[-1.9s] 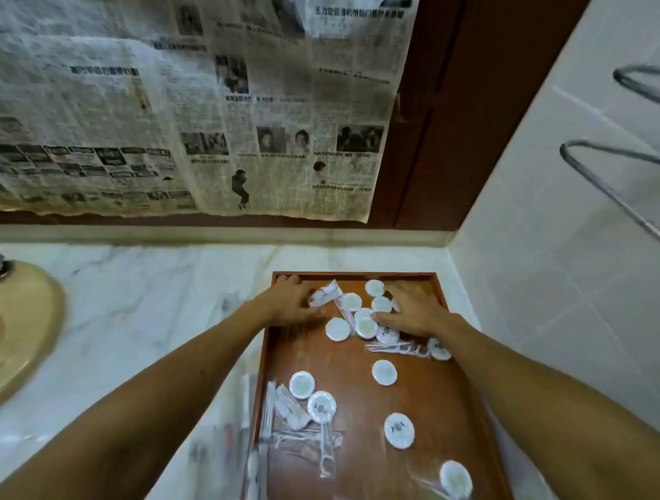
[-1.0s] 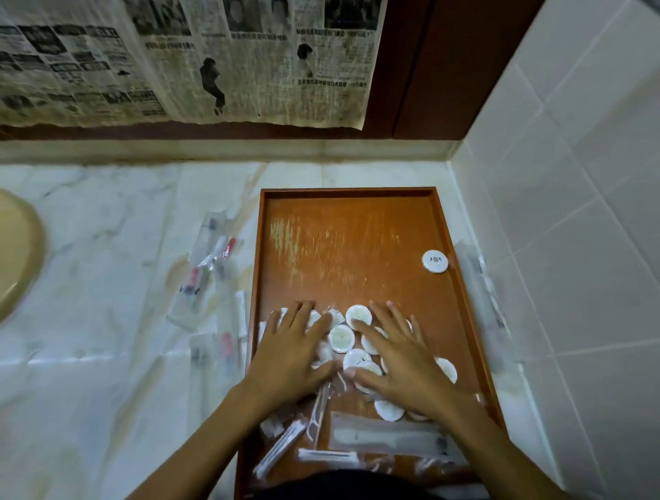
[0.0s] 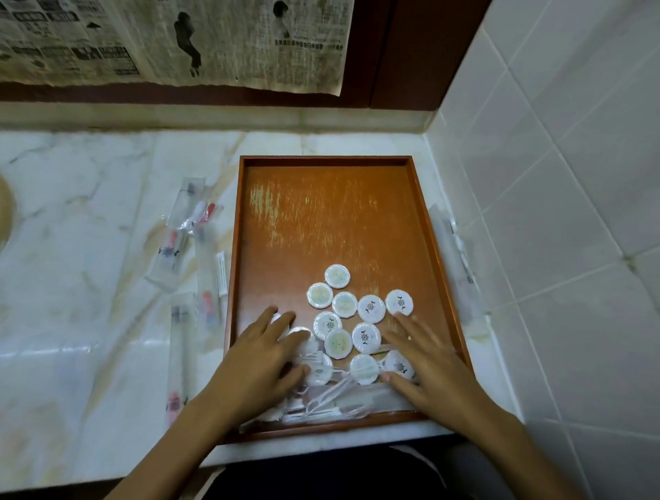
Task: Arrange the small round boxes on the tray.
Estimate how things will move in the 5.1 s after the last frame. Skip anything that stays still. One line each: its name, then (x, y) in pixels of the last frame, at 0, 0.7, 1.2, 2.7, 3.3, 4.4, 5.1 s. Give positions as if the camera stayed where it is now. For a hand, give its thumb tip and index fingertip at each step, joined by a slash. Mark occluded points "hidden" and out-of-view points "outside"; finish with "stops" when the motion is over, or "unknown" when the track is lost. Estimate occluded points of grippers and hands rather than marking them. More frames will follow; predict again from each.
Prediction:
round white box with green label: (320, 295) (318, 294) (302, 280) (257, 172) stops
round white box with black logo: (371, 308) (370, 306) (351, 276) (284, 173) stops
round white box with green label: (300, 338) (290, 337) (283, 336) stops
left hand: (302, 366)/(302, 338) (321, 302)/(315, 287) (291, 278)/(296, 271) (247, 186)/(254, 181) (258, 169)/(255, 166) (251, 215)/(255, 208) (332, 273)/(329, 262)
right hand: (384, 373)/(377, 329) (369, 311)/(368, 285) (357, 274)/(361, 270) (292, 186)/(288, 182) (290, 185)/(285, 173) (315, 219)/(307, 207) (394, 303)/(392, 279)

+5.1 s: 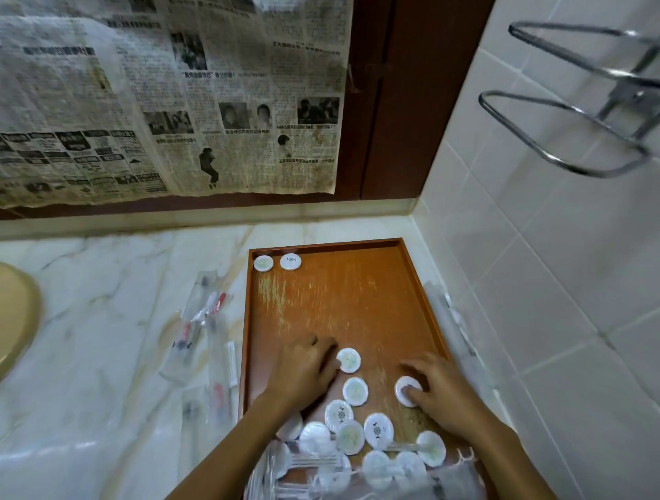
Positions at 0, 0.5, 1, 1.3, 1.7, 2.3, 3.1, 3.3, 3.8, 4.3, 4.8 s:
round white box with green label: (349, 360) (349, 357) (307, 337) (273, 295) (262, 264) stops
round white box with black logo: (408, 391) (406, 391) (367, 353) (325, 303) (290, 259) stops
left hand: (339, 356)/(334, 344) (359, 365)/(347, 349) (319, 345)/(304, 343) (282, 300)/(268, 300) (266, 272)/(253, 269) (258, 268)/(258, 270) (266, 276)/(263, 267) (268, 276)/(261, 270) (266, 275)/(261, 264) (261, 269)/(259, 271) (273, 330)/(270, 334)
right hand: (401, 384)/(396, 358) (398, 403)/(405, 382) (359, 363)/(362, 341) (320, 308)/(321, 286) (288, 264)/(285, 246) (291, 263)/(288, 257) (294, 269)/(288, 259) (294, 269)/(288, 258) (294, 269)/(288, 258) (311, 280)/(318, 261) (341, 349)/(339, 329)

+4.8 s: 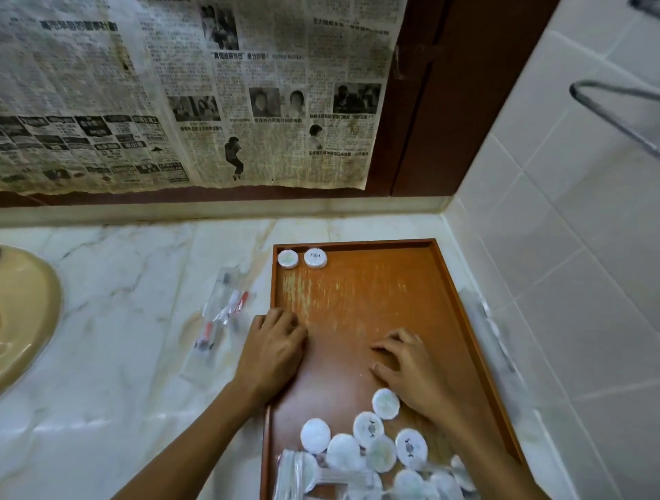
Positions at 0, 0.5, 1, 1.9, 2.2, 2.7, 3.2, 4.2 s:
round white box with green label: (386, 403) (385, 405) (386, 405) (331, 356) (317, 358) (318, 340) (293, 271) (287, 256)
round white box with black logo: (368, 428) (376, 427) (441, 421) (377, 366) (362, 362) (356, 347) (330, 277) (314, 252)
left hand: (299, 336)/(295, 340) (309, 397)/(316, 394) (388, 406)/(387, 383) (329, 357)/(334, 342) (316, 361)/(315, 344) (316, 345)/(318, 329) (287, 269)/(289, 261) (293, 259)/(285, 254)
right hand: (371, 359)/(368, 336) (369, 431)/(377, 422) (446, 420)/(447, 406) (378, 362)/(377, 361) (356, 372)/(361, 356) (360, 356)/(361, 339) (337, 281)/(337, 279) (315, 264)/(322, 258)

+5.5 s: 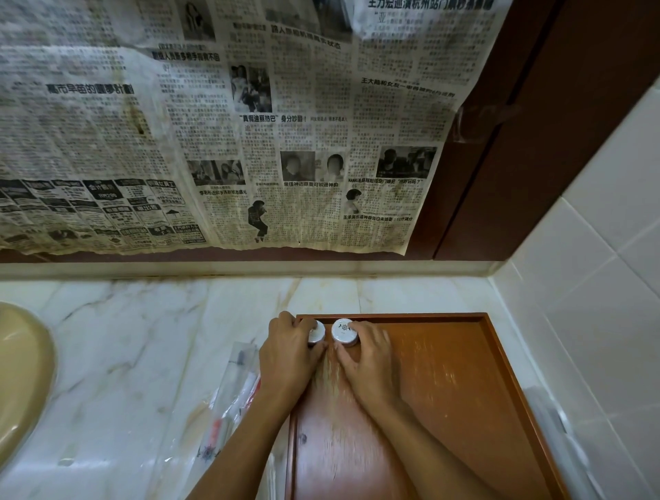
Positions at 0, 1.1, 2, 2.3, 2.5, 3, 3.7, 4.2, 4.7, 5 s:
left hand: (322, 335)/(314, 325) (322, 343)/(312, 328) (321, 447)/(318, 421) outside outside outside outside outside outside outside
right hand: (335, 343)/(348, 326) (333, 344)/(348, 325) (375, 462)/(376, 440) outside outside outside outside outside outside outside

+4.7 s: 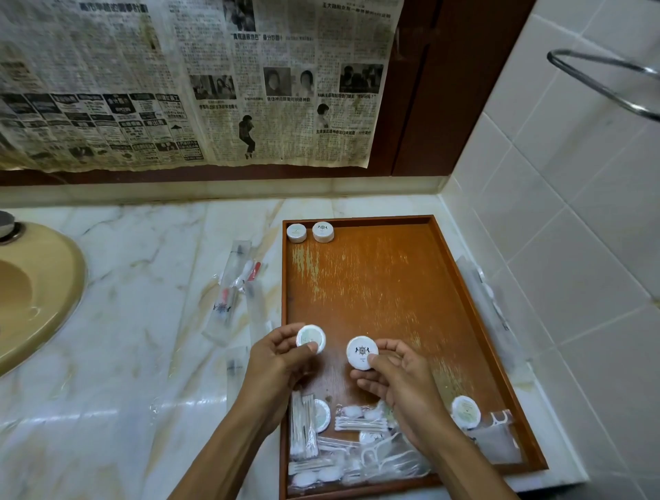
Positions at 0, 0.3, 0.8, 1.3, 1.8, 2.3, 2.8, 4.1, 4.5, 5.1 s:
round white box with green label: (310, 339) (305, 345) (301, 317) (295, 246) (291, 221) (297, 226) stops
round white box with black logo: (362, 353) (362, 349) (364, 329) (348, 255) (333, 219) (323, 224) stops
left hand: (317, 348)/(310, 329) (311, 349)/(312, 332) (306, 322)/(303, 303) (299, 249)/(296, 229) (288, 219)/(289, 212) (293, 222)/(291, 212) (291, 222)/(288, 218) (305, 230)/(294, 216) (298, 254)/(294, 236) (326, 346)/(322, 352)
right hand: (369, 357)/(368, 348) (370, 351)/(366, 342) (372, 331)/(369, 325) (354, 253)/(352, 248) (339, 214)/(337, 213) (331, 221)/(328, 217) (331, 225)/(332, 221) (312, 231)/(320, 215) (337, 258)/(347, 242) (392, 353)/(386, 336)

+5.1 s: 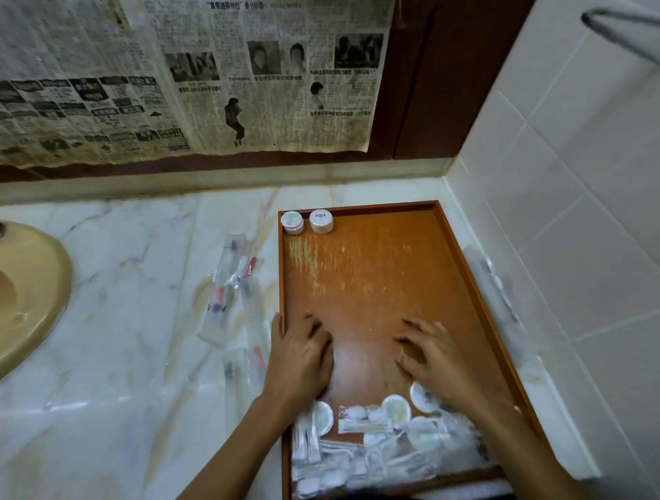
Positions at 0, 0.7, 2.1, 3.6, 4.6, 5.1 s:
round white box with green label: (396, 411) (396, 411) (387, 362) (322, 345) (317, 321) (318, 327)
round white box with black logo: (424, 396) (426, 398) (472, 366) (386, 343) (351, 305) (354, 308)
left hand: (327, 347)/(323, 352) (322, 391)/(322, 392) (389, 362)/(392, 353) (327, 351)/(314, 336) (318, 316)/(309, 312) (317, 317)/(311, 311)
right hand: (396, 352)/(390, 333) (420, 406)/(406, 380) (487, 364)/(481, 351) (385, 345)/(380, 336) (355, 308)/(352, 292) (348, 318)/(352, 291)

